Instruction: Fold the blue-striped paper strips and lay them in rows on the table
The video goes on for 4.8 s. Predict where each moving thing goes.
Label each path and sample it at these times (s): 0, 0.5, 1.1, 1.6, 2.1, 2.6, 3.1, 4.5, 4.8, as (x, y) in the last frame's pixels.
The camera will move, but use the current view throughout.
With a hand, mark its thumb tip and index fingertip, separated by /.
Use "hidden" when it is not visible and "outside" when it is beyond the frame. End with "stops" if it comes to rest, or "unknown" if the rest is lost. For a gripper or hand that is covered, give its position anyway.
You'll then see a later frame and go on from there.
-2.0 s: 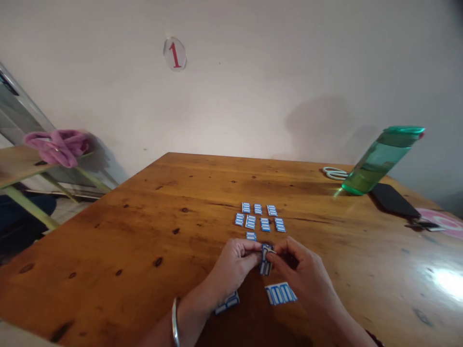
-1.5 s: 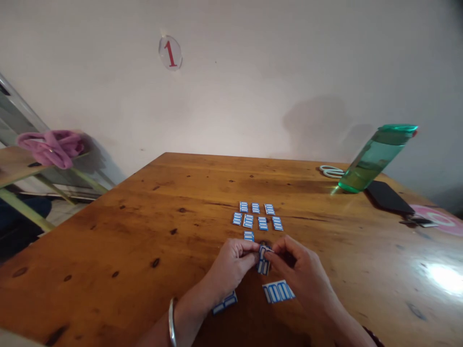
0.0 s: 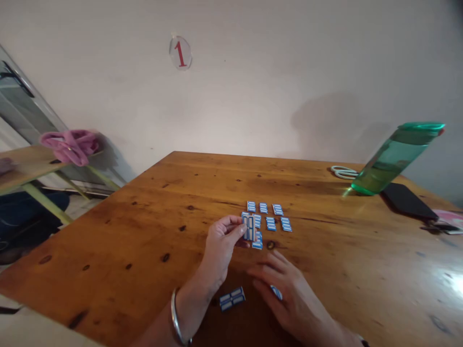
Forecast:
bunch of blue-striped paper strips: (249, 227) (249, 229) (252, 229) (251, 231) (250, 232) (253, 234) (272, 249) (272, 251) (269, 246)
small blue-striped paper strip: (232, 299) (232, 303) (235, 308) (235, 306) (258, 258) (271, 244) (289, 253) stops
left hand: (251, 225)/(248, 226) (251, 225)/(248, 226) (252, 226)/(250, 228) (253, 227)/(250, 229) (252, 227)/(249, 229) (254, 230)/(252, 231) (271, 247)/(267, 248) (275, 252)/(271, 253) (270, 243)/(265, 246)
right hand: (258, 277)/(248, 279) (240, 300)/(239, 298) (240, 304)/(240, 300) (240, 298)/(240, 302) (261, 261)/(266, 268) (274, 247)/(271, 244) (271, 245)/(277, 257) stops

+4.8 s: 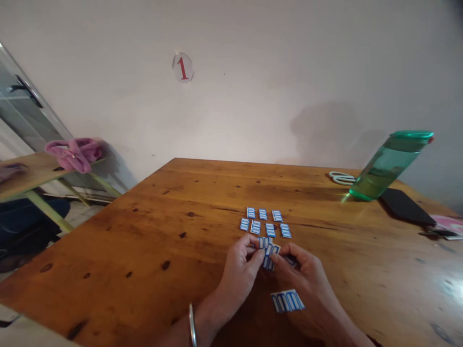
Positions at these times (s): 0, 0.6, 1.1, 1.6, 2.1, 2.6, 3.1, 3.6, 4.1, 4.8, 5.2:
bunch of blue-striped paper strips: (268, 253) (270, 253) (263, 249) (268, 260) (269, 263) (262, 246) (272, 258) (265, 252) (264, 250) (272, 266) (273, 267)
small blue-striped paper strip: (289, 260) hidden hidden (286, 261) (286, 262) (287, 263) (287, 266) (287, 268) (306, 252) (296, 262) (295, 262)
left hand: (269, 250)/(265, 253) (272, 256)/(271, 257) (265, 251)/(264, 252) (264, 258)/(263, 259) (268, 261)/(267, 260) (261, 245)/(256, 247) (275, 266)/(269, 266) (265, 251)/(263, 253) (268, 254)/(265, 254) (276, 267)/(287, 267) (280, 264)/(291, 270)
right hand: (270, 255)/(278, 266) (281, 244)/(284, 254) (273, 251)/(276, 262) (279, 246)/(280, 263) (270, 257)/(273, 272) (269, 260)/(269, 265) (277, 251)/(279, 264) (270, 266)/(275, 274) (288, 245)/(289, 256) (280, 256)/(283, 267) (280, 255)/(283, 266)

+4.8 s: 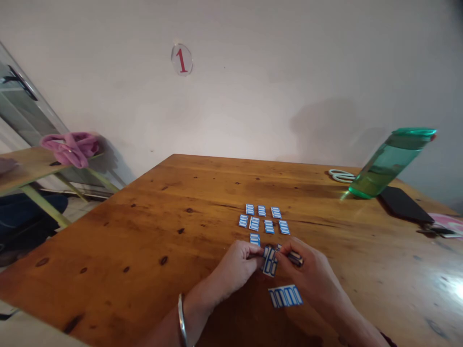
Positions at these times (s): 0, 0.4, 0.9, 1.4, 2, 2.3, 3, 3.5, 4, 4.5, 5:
bunch of blue-striped paper strips: (270, 261) (271, 262) (262, 249) (260, 246) (269, 253) (267, 250) (263, 245) (272, 256) (274, 255) (272, 255) (252, 235)
small blue-striped paper strip: (294, 257) (294, 258) (284, 243) (283, 246) (272, 263) (268, 259) (276, 251) (273, 258) (274, 257) hidden hidden
left hand: (274, 263)/(285, 263) (278, 260)/(289, 265) (268, 251)/(272, 254) (267, 249)/(270, 249) (280, 256)/(283, 261) (279, 249)/(280, 255) (273, 246)/(271, 250) (282, 254)/(287, 258) (279, 256)/(288, 263) (278, 258)/(275, 257) (254, 234)/(252, 234)
right hand: (278, 252)/(282, 262) (278, 251)/(281, 262) (283, 243)/(279, 234) (285, 242)/(284, 247) (271, 249)/(277, 260) (272, 250)/(272, 250) (276, 248)/(275, 256) (274, 250)/(276, 261) (276, 249)/(280, 261) (273, 248)/(277, 259) (299, 292)/(286, 286)

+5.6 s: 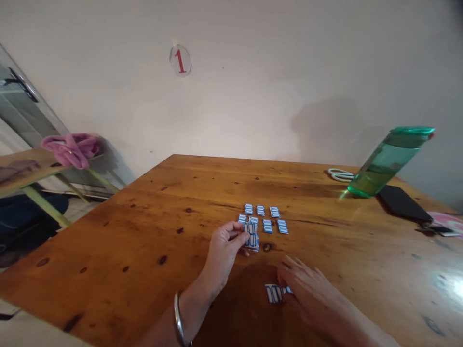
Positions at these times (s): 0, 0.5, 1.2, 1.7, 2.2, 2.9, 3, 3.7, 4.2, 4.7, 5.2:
bunch of blue-striped paper strips: (250, 235) (250, 235) (264, 250) (262, 247) (264, 248) (262, 244) (261, 244) (266, 248) (262, 245) (264, 247) (263, 248)
long blue-striped paper strip: (279, 292) (275, 251) (271, 260) (270, 245) (265, 249) (265, 252) (265, 252) (269, 254) (277, 240) (266, 247) (265, 249)
left hand: (252, 233)/(250, 234) (252, 235)/(250, 235) (266, 250)/(265, 250) (264, 248)/(257, 247) (265, 249)/(257, 248) (269, 250)/(270, 246) (269, 250)/(272, 247) (270, 254)/(277, 252) (263, 245)/(259, 243) stops
right hand: (295, 296)/(280, 288) (276, 253)/(274, 242) (269, 252)/(269, 262) (273, 246)/(276, 254) (267, 251)/(271, 261) (268, 253)/(270, 265) (268, 253)/(271, 265) (271, 253)/(276, 267) (281, 242)/(282, 251) (272, 251)/(274, 263) (270, 254)/(269, 264)

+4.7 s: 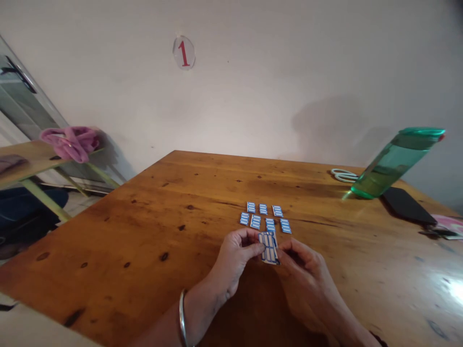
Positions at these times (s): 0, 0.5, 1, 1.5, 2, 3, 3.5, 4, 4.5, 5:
bunch of blue-striped paper strips: (268, 247) (267, 248) (267, 248) (268, 260) (267, 264) (268, 263) (272, 264) (271, 265) (269, 264) (275, 249)
left hand: (269, 246)/(266, 243) (269, 246)/(266, 245) (264, 255)/(266, 252) (250, 260)/(258, 257) (255, 269)/(257, 267) (259, 267)/(264, 263) (260, 263)/(267, 267) (258, 266)/(269, 267) (253, 268)/(259, 265) (269, 248)/(262, 244)
right hand: (276, 251)/(278, 262) (274, 254)/(272, 263) (273, 254)/(270, 261) (283, 262)/(270, 263) (283, 267)/(268, 267) (282, 267)/(265, 264) (285, 271)/(269, 262) (284, 267)/(264, 259) (282, 265)/(271, 266) (273, 257)/(281, 270)

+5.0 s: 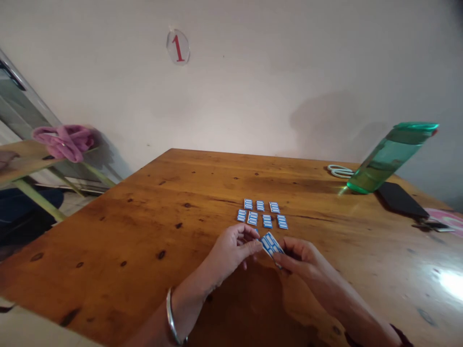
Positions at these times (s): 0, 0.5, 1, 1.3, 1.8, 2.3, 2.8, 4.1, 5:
bunch of blue-striped paper strips: (271, 245) (268, 254) (269, 314) stops
batch of folded blue-striped papers: (260, 216) (260, 216) (260, 216) (260, 216) (267, 217) (241, 219) (199, 251) (210, 258) (216, 271)
left hand: (265, 244)/(259, 240) (261, 242)/(258, 248) (238, 218)/(237, 230) (235, 216)/(237, 225) (279, 220)/(273, 203) (267, 218)/(260, 202) (218, 252)/(212, 227) (232, 300)/(233, 250) (212, 251)/(202, 222)
right hand: (269, 252)/(277, 265) (269, 256)/(276, 267) (270, 287)/(280, 306) (293, 226)/(293, 239) (308, 221)/(307, 234) (306, 222)/(307, 235) (304, 225)/(307, 239) (286, 231)/(288, 241) (285, 230)/(286, 240)

